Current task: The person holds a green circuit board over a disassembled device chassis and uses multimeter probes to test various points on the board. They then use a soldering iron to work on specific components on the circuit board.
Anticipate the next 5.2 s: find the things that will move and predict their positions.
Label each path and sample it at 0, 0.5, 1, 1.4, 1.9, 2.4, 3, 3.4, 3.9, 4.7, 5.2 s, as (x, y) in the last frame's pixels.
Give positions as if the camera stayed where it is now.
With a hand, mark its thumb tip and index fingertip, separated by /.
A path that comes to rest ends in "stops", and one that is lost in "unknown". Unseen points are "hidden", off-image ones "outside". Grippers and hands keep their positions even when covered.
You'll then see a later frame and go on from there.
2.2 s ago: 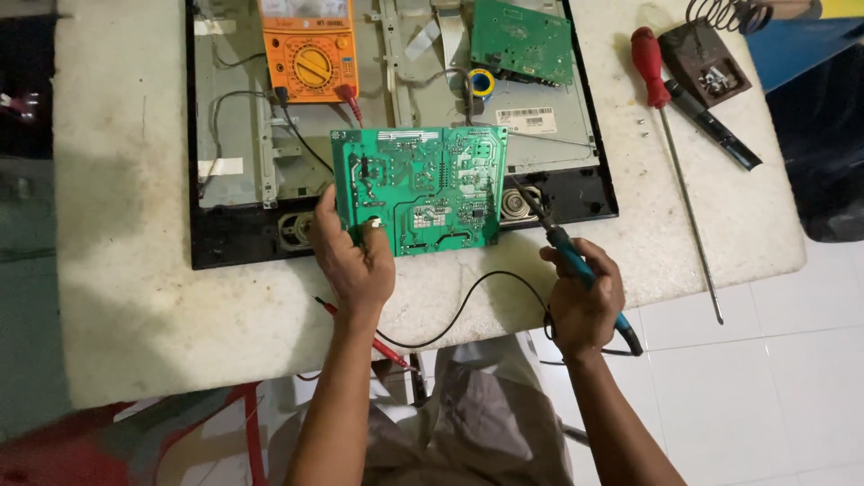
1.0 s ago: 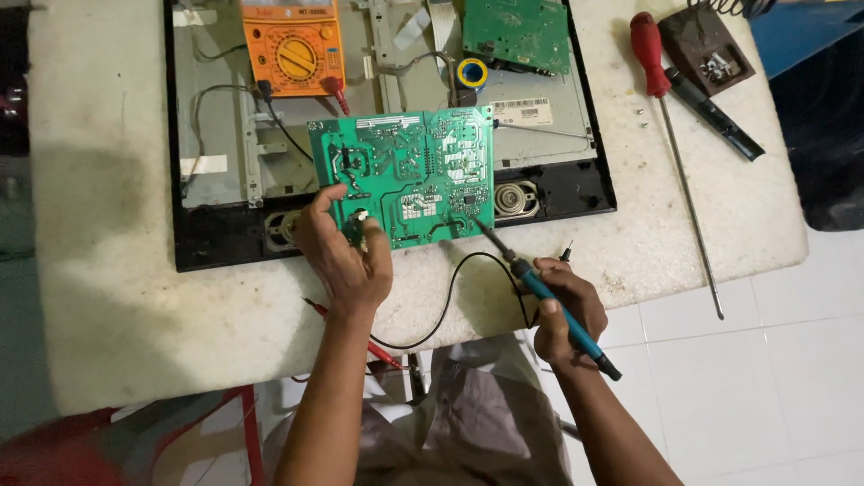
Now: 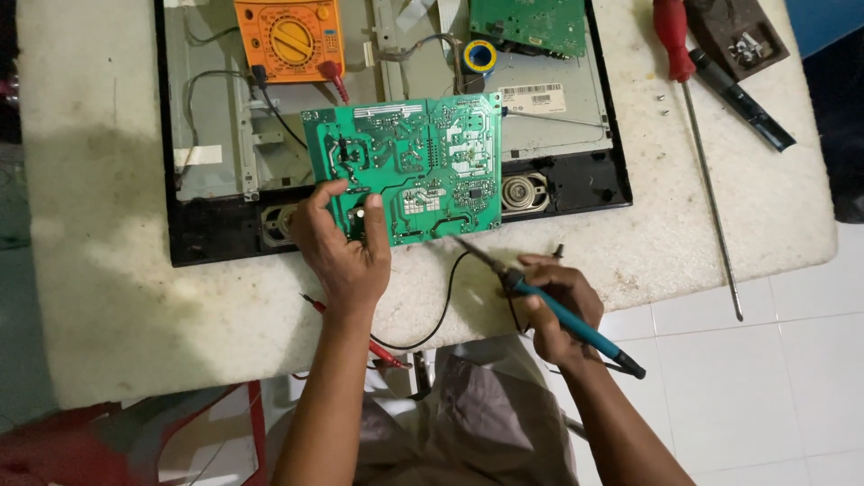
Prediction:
teal soldering iron: (548, 305) (705, 294) (576, 295) (571, 295) (572, 295) (569, 291) (570, 290) (572, 287) (569, 287) (568, 287) (587, 285)
right hand: (530, 290)/(532, 279) (682, 264)/(686, 258) (551, 278)/(556, 271) (544, 274)/(549, 269) (543, 275)/(547, 272) (542, 270)/(548, 265) (546, 268)/(549, 265) (547, 267)/(550, 265) (543, 263)/(546, 259) (542, 263)/(545, 259) (574, 266)/(572, 261)

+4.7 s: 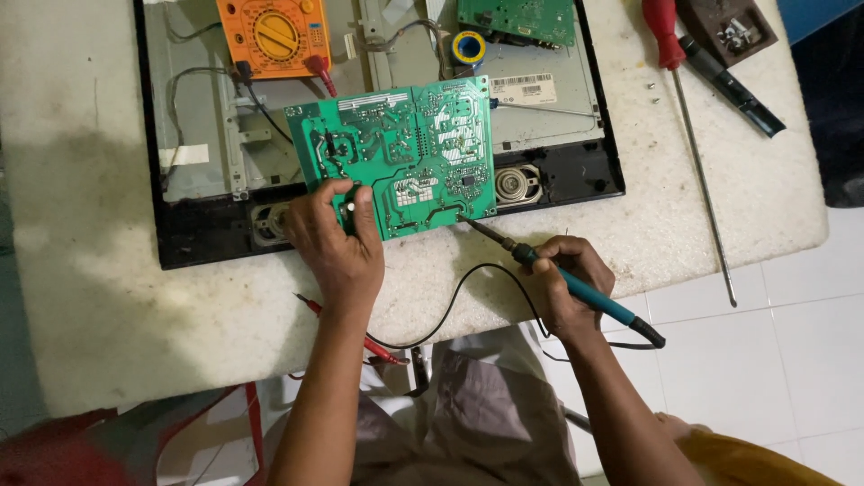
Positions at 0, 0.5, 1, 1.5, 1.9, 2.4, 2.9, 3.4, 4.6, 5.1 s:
teal soldering iron: (563, 279) (581, 277) (595, 275) (595, 281) (590, 282) (602, 288) (585, 275) (633, 247) (629, 340) (705, 180)
blue and yellow solder spool: (468, 49) (468, 49) (468, 49) outside outside (562, 149) (355, 318) (389, 308) (437, 339) (400, 316)
green rubber air blower: hidden hidden hidden (721, 213) (721, 213) (721, 213) (721, 213) (721, 213) (721, 213) (684, 171)
small green circuit board: (516, 19) (516, 19) (516, 19) outside stops
left hand: (366, 192)/(348, 185) (370, 184)/(349, 177) (418, 94)/(397, 76) (465, 59)/(471, 23) outside (623, 157)/(566, 168) (379, 311)/(377, 306) (412, 301)/(410, 294) (462, 354)/(441, 334) (427, 327)/(405, 308)
right hand: (537, 256)/(540, 252) (569, 258)/(566, 253) (578, 256)/(577, 254) (583, 266)/(579, 262) (578, 268)/(571, 260) (580, 262)/(575, 260) (568, 271)/(559, 240) (597, 232)/(608, 225) (584, 297)/(614, 262) (654, 189)/(685, 141)

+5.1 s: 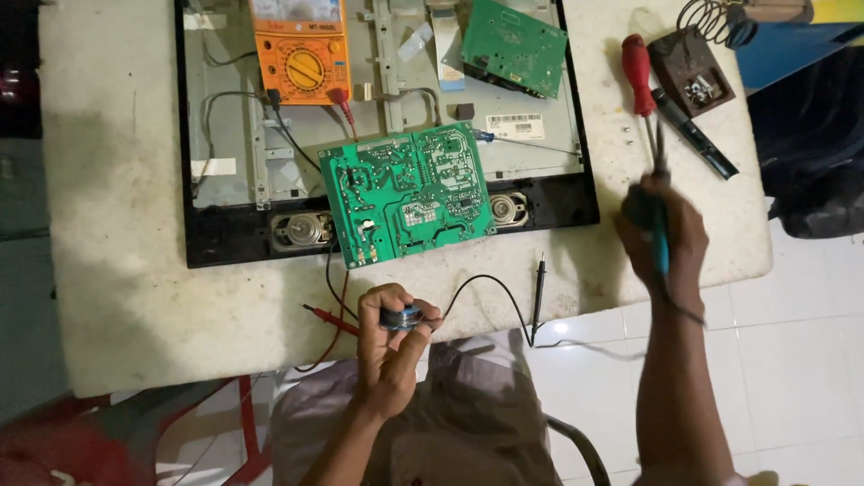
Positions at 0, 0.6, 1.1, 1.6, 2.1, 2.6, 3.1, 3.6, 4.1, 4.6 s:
teal soldering iron: (660, 216) (678, 198) (528, 319) (541, 264) (566, 264) (561, 265) stops
blue and yellow solder spool: (400, 317) (391, 317) (424, 320) (397, 296) (400, 276) (402, 273) stops
green rubber air blower: (643, 208) (629, 148) stops
left hand: (422, 328)/(404, 311) (426, 319)/(394, 310) (458, 320)/(431, 314) (429, 278)/(431, 274) (425, 250)/(412, 257) stops
right hand: (619, 220)/(645, 183) (641, 189)/(675, 168) (479, 341)/(509, 309) (533, 270)/(523, 246) (543, 253)/(540, 242) (537, 251)/(539, 248) (535, 252)/(536, 249) stops

